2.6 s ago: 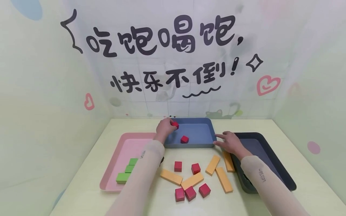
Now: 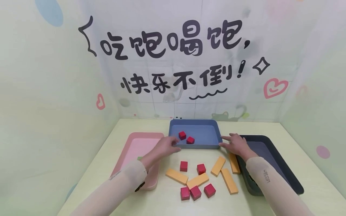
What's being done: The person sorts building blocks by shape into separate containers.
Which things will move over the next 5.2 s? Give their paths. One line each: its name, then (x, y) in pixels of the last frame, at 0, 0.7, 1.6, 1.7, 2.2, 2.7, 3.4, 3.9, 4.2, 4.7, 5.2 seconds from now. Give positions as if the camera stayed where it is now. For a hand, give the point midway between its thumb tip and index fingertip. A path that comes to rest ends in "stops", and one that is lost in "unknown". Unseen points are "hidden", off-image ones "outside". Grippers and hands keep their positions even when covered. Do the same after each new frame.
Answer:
red cube block: (184, 166) (184, 166) (184, 166) (184, 166) (185, 163) (183, 150) (178, 133) (178, 132) (179, 132) (177, 132) (178, 138)
left hand: (176, 146) (180, 160) (179, 166) (179, 166) (180, 163) (178, 150) (173, 134) (173, 133) (174, 134) (170, 135) (173, 134)

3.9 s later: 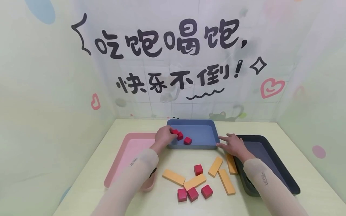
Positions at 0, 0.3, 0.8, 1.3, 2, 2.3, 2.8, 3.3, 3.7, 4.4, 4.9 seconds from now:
red cube block: (175, 133) (176, 133) (174, 132) (175, 139) stops
left hand: (170, 134) (171, 134) (167, 136) (170, 134) (173, 132) (176, 135) (182, 143) (191, 158) (193, 166) (193, 170) (193, 169)

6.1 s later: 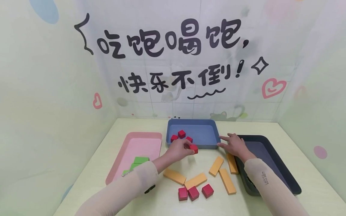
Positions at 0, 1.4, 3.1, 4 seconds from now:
red cube block: (194, 149) (172, 124) (172, 132) (172, 132)
left hand: (189, 149) (167, 125) (170, 130) (178, 160)

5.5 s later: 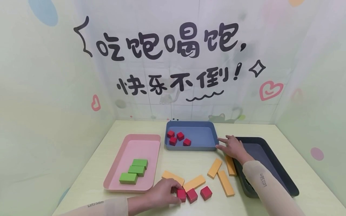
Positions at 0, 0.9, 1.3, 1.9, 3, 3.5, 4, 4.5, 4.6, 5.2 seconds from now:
red cube block: (181, 194) (183, 167) (186, 152) (184, 134) (189, 127) (190, 131) (187, 138) stops
left hand: (177, 197) (180, 167) (181, 152) (181, 134) (185, 127) (186, 131) (183, 130) (181, 130) (181, 130) (181, 134)

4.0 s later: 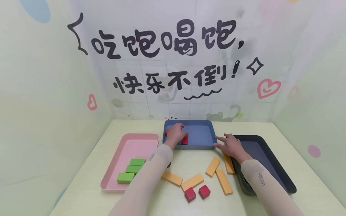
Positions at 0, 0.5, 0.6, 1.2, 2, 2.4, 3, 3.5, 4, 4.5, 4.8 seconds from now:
red cube block: (204, 191) (204, 191) (204, 191) (204, 191) (204, 191) (204, 191) (205, 192) (206, 191) (206, 191) (208, 181) (206, 172)
left hand: (181, 129) (179, 129) (179, 129) (179, 133) (200, 168) (201, 181) (203, 189) (203, 192) (202, 191) (204, 181) (202, 172)

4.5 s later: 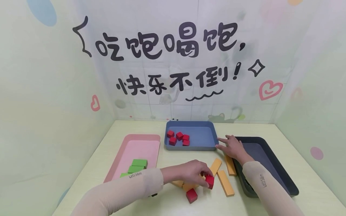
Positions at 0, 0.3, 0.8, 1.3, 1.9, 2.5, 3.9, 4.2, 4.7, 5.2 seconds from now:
red cube block: (209, 182) (208, 172) (202, 154) (196, 139) (194, 131) (194, 140) stops
left hand: (205, 181) (203, 172) (198, 156) (192, 139) (190, 131) (190, 134) (191, 151) (192, 169) (189, 187) (188, 191)

